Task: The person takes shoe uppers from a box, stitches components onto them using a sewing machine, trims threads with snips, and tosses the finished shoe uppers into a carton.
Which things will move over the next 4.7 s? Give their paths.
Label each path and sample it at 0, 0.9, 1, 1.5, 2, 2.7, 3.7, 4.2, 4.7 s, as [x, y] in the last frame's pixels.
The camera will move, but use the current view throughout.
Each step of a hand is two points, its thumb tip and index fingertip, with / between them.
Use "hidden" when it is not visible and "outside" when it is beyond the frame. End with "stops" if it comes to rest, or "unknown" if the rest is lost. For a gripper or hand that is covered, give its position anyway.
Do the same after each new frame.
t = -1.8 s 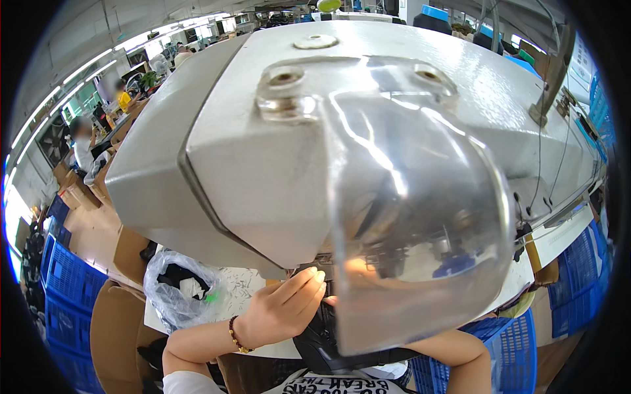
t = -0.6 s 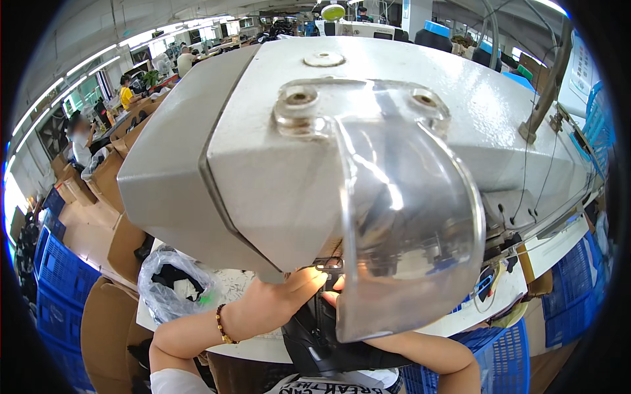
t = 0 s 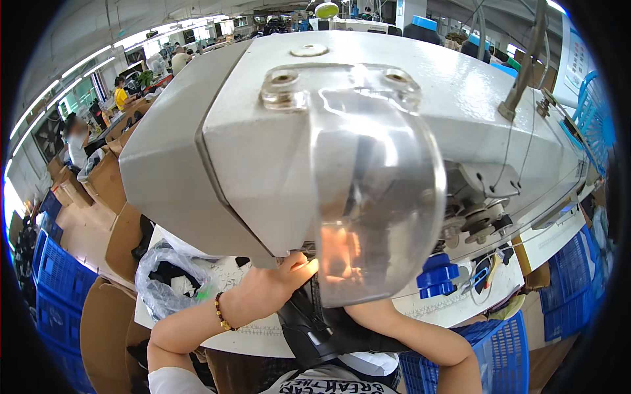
black shoe upper: [320, 330] [318, 340] [317, 339] [317, 328] [318, 318] [274, 358] [260, 361] [118, 225] hidden
black thread snips: hidden hidden hidden hidden hidden hidden [254, 310] [285, 301] [217, 325]
left hand: [296, 283]/[310, 268] [291, 273]/[297, 260] [284, 273]/[292, 256] [284, 272]/[298, 256] [286, 268]/[292, 267] [231, 319]/[233, 319] [231, 325]/[248, 321] [73, 253]/[84, 237] [169, 356]/[171, 358]
right hand: [331, 290]/[329, 280] [335, 286]/[333, 278] [337, 280]/[333, 272] [329, 286]/[337, 274] [344, 284]/[347, 289] [259, 341]/[269, 321] [253, 324]/[257, 307] [281, 317]/[291, 295] [208, 327]/[213, 331]

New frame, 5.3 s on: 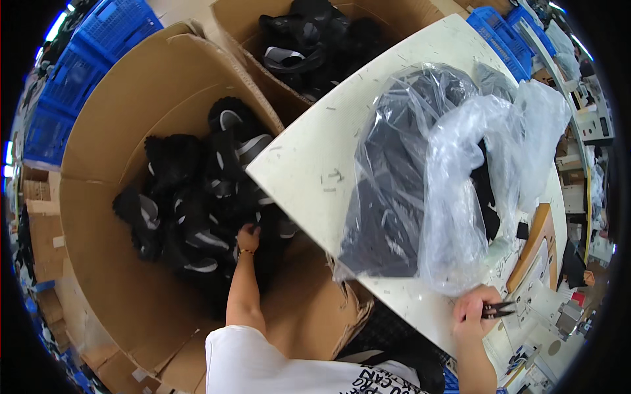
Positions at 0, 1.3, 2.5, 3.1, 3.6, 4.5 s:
black shoe upper: hidden outside [526, 376] stops
black thread snips: [493, 310] outside [529, 367] [530, 370] [533, 366] [530, 365]
left hand: [250, 232]/[246, 230] outside [549, 350]/[557, 340] [540, 359]/[545, 354] [544, 347]/[548, 345] [552, 348]/[555, 336]

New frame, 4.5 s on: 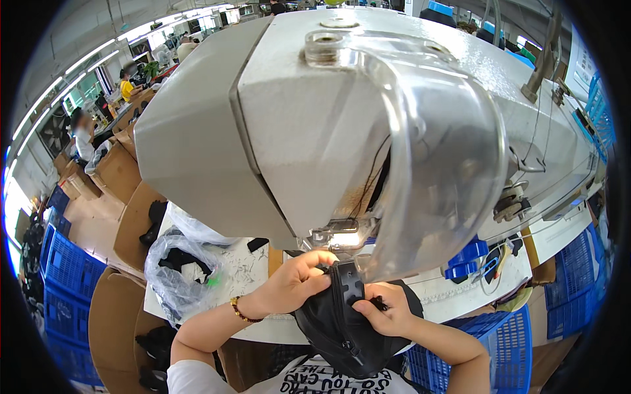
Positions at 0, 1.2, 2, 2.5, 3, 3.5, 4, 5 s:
black shoe upper: [350, 323] [336, 289] [328, 292] [339, 300] [352, 328] [354, 337] [348, 334] [338, 313]
black thread snips: [378, 303] [379, 274] [374, 269] [370, 273] hidden hidden hidden hidden
small black fabric patch: hidden hidden [184, 253] [296, 264] hidden hidden hidden hidden
left hand: [332, 281]/[337, 266] [237, 258]/[238, 257] [179, 255]/[179, 248] [279, 277]/[295, 247] [309, 284]/[326, 273] [306, 288]/[324, 271] [307, 283]/[328, 268] [309, 272]/[328, 252]
right hand: [352, 306]/[362, 306] [350, 277]/[370, 262] [345, 277]/[364, 264] [339, 281]/[359, 268] [340, 298]/[354, 284] [339, 301]/[342, 284] [346, 298]/[332, 288] [332, 288]/[350, 278]

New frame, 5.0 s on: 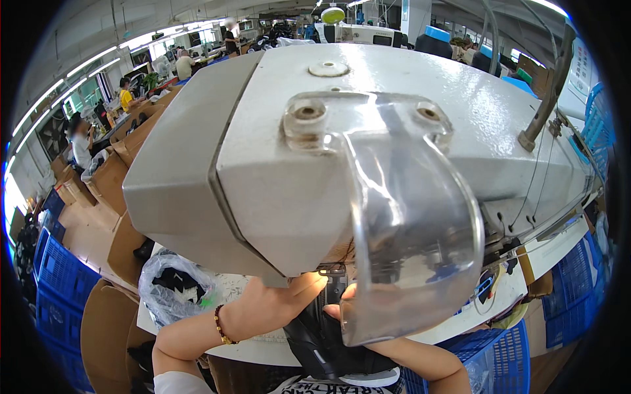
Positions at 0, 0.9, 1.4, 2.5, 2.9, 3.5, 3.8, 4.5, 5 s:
black shoe upper: [330, 340] [340, 350] [344, 350] [332, 329] [332, 337] [285, 361] [286, 365] [128, 266] hidden
black thread snips: hidden hidden hidden hidden hidden [278, 322] [271, 327] [269, 331] [226, 337]
left hand: [302, 300]/[320, 282] [312, 302]/[318, 278] [301, 290]/[317, 275] [301, 277]/[305, 273] [295, 287]/[294, 281] [236, 331]/[246, 328] [238, 337]/[253, 330] [63, 258]/[82, 246] [138, 346]/[135, 344]
right hand: [324, 315]/[342, 305] [336, 310]/[341, 296] [334, 297]/[343, 293] [337, 292]/[349, 283] [329, 306]/[326, 291] [266, 331]/[277, 317] [257, 335]/[259, 321] [256, 342]/[261, 324] [215, 343]/[221, 343]

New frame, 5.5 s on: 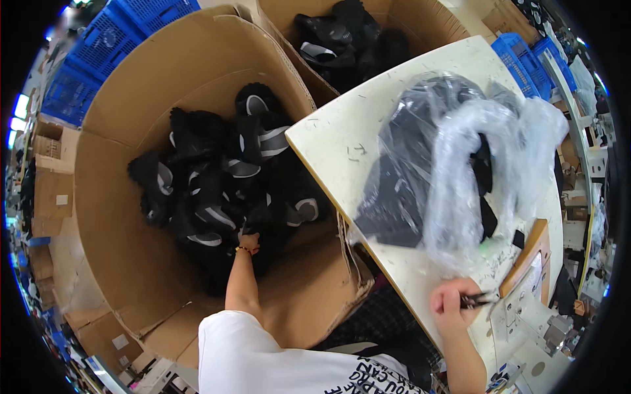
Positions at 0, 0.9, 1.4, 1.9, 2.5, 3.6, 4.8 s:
black shoe upper: [258, 219] [206, 176] outside [501, 393] [514, 368] [518, 360] [507, 381]
black thread snips: [473, 300] [456, 294] [535, 382] [528, 372] [535, 358] [536, 357] hidden
left hand: [257, 237]/[259, 236] [161, 189]/[166, 182] outside [534, 367]/[530, 355] [556, 342]/[569, 322] [497, 168]/[503, 158] [537, 352]/[546, 353]
right hand: [446, 288]/[442, 297] [433, 284]/[426, 289] unknown

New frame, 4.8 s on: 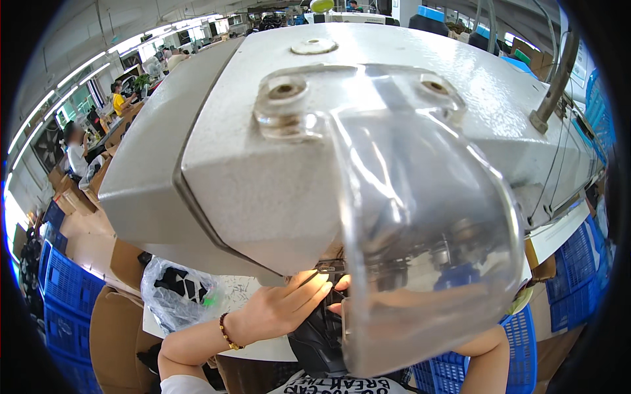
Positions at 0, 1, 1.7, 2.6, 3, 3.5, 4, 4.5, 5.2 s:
black shoe upper: [323, 340] [329, 338] [328, 334] [323, 337] [326, 343] [328, 337] [336, 338] [309, 303] [312, 297]
left hand: [302, 301]/[323, 286] [308, 291]/[321, 274] [305, 282]/[320, 269] [300, 285]/[318, 271] [294, 278]/[303, 264] [292, 273]/[301, 253] [301, 291]/[302, 272] [232, 306]/[234, 289] [247, 307]/[255, 299]
right hand: [353, 313]/[335, 296] [337, 301]/[329, 295] [336, 291]/[331, 286] [369, 305]/[361, 294] [363, 292]/[357, 285] [358, 291]/[354, 288] [324, 315]/[329, 304] [254, 327]/[256, 306] [268, 314]/[267, 302]

